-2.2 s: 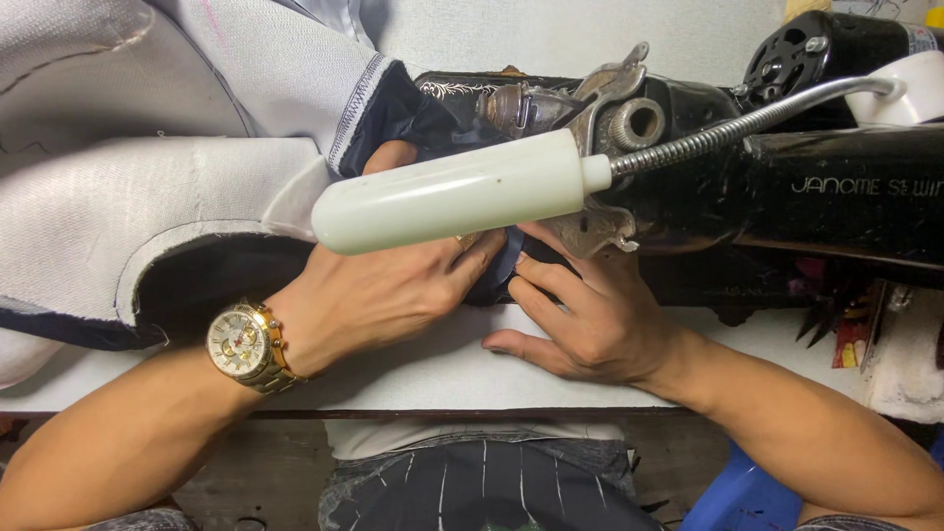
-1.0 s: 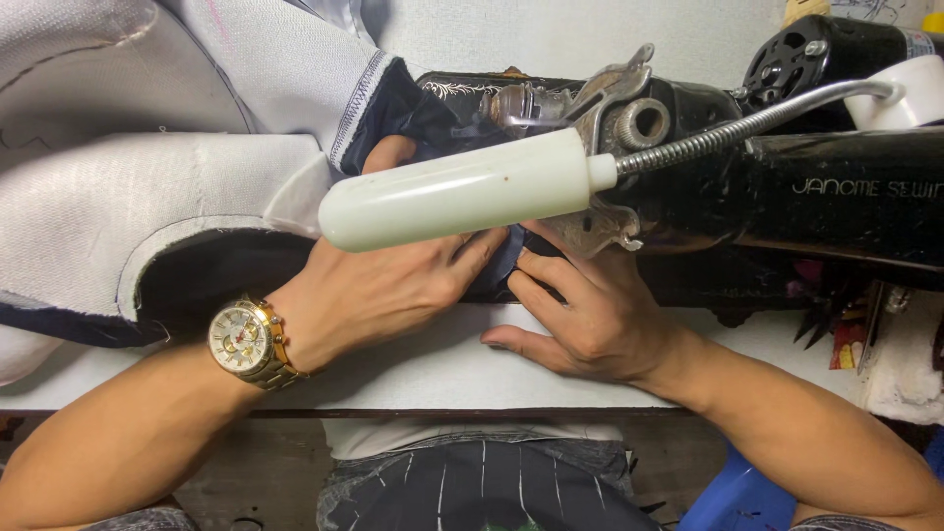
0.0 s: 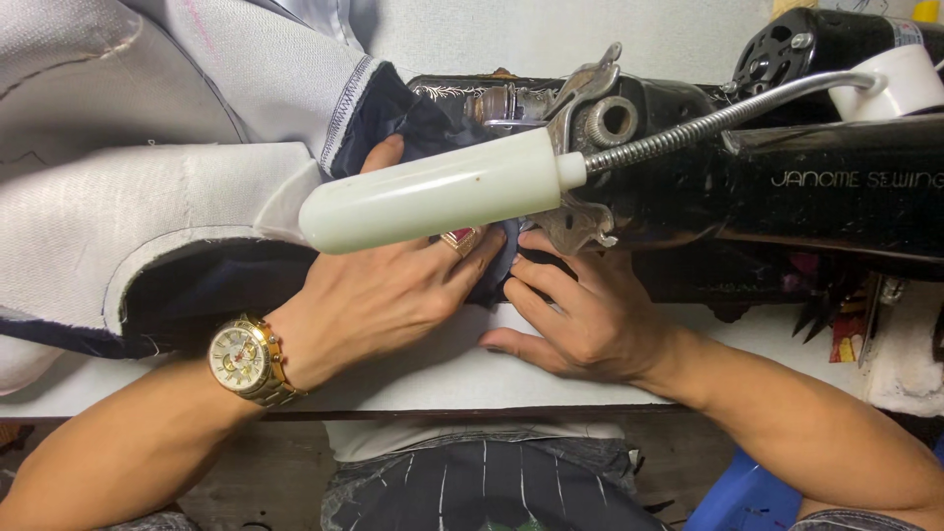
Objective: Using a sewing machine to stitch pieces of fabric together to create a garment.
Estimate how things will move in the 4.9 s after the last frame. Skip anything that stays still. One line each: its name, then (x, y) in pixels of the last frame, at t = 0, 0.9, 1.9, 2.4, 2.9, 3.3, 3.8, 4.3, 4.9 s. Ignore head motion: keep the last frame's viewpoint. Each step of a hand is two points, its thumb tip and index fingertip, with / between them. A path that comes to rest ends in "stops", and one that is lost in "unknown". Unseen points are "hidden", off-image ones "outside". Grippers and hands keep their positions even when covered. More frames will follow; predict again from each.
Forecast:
left hand: (451, 229)/(490, 206) (441, 220)/(487, 199) (441, 199)/(468, 181) (407, 163)/(485, 187) (434, 216)/(476, 196) (421, 202)/(477, 189) (438, 213)/(480, 189) (453, 224)/(489, 190) (460, 226)/(485, 196)

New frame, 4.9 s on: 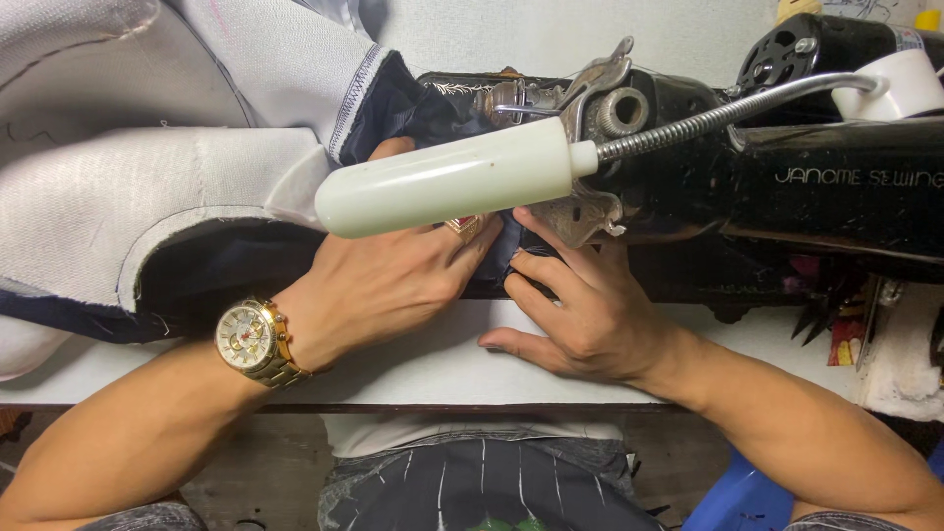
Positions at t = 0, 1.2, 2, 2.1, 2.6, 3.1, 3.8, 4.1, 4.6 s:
left hand: (465, 223)/(491, 193) (481, 212)/(450, 220) (443, 223)/(491, 198) (438, 220)/(487, 199) (424, 186)/(478, 178) (419, 176)/(468, 177) (453, 218)/(491, 192) (414, 174)/(482, 168) (426, 179)/(479, 183)

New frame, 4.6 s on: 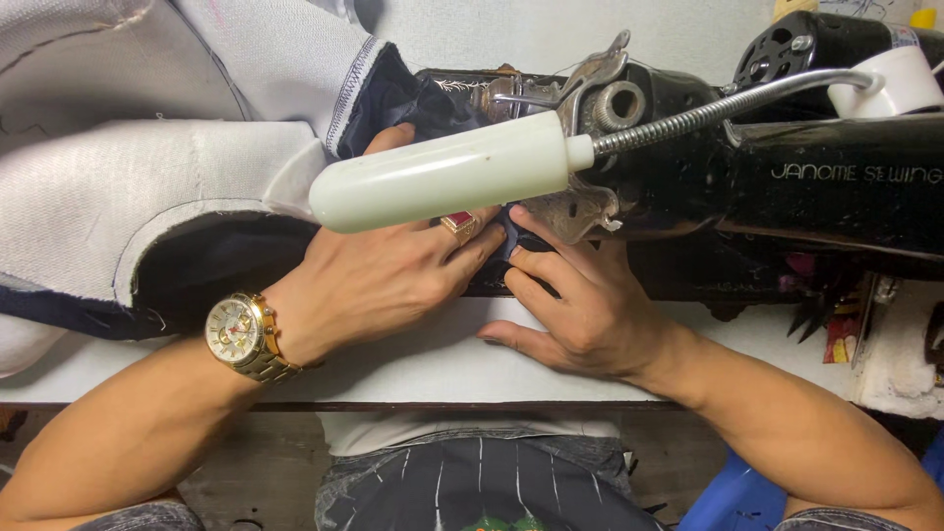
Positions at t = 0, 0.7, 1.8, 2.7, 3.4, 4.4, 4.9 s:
left hand: (424, 177)/(478, 180) (400, 121)/(491, 180) (417, 137)/(470, 161) (427, 206)/(494, 185) (424, 191)/(486, 174) (393, 120)/(465, 148) (448, 191)/(477, 178)

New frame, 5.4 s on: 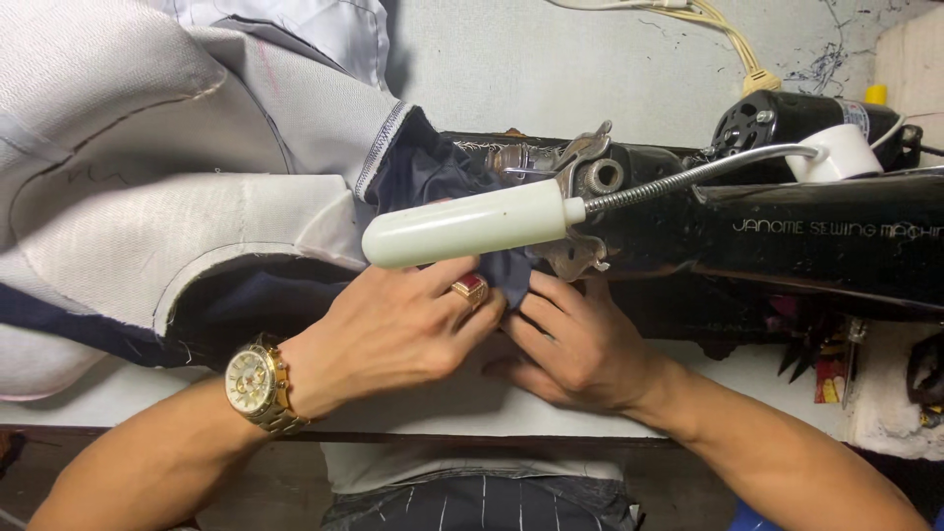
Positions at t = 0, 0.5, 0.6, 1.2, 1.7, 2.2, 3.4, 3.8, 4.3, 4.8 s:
left hand: (478, 286)/(475, 290) (482, 271)/(467, 269) (476, 271)/(475, 265) (468, 286)/(480, 267) (480, 242)/(490, 230) (500, 264)/(463, 276) (451, 232)/(456, 269) (488, 275)/(457, 287) (485, 283)/(501, 266) (470, 287)/(494, 263)
right hand: (482, 365)/(510, 319) (489, 358)/(521, 322) (489, 357)/(520, 321) (488, 358)/(524, 325) (480, 367)/(505, 318) (482, 367)/(502, 313) (504, 321)/(500, 312) (489, 337)/(496, 315) (500, 339)/(519, 330) (493, 346)/(516, 318)

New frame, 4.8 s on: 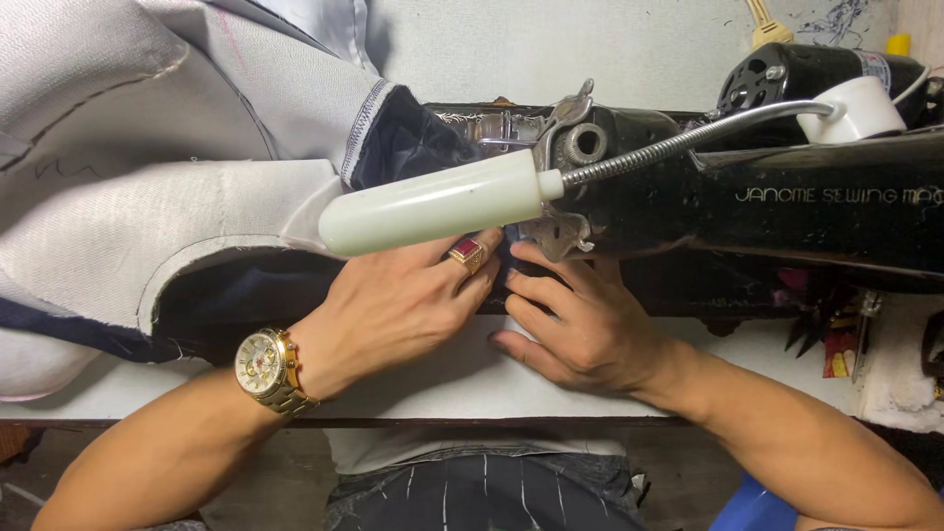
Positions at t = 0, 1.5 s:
left hand: (466, 273)/(490, 246) (442, 235)/(491, 219)
right hand: (490, 332)/(514, 304) (479, 352)/(510, 310)

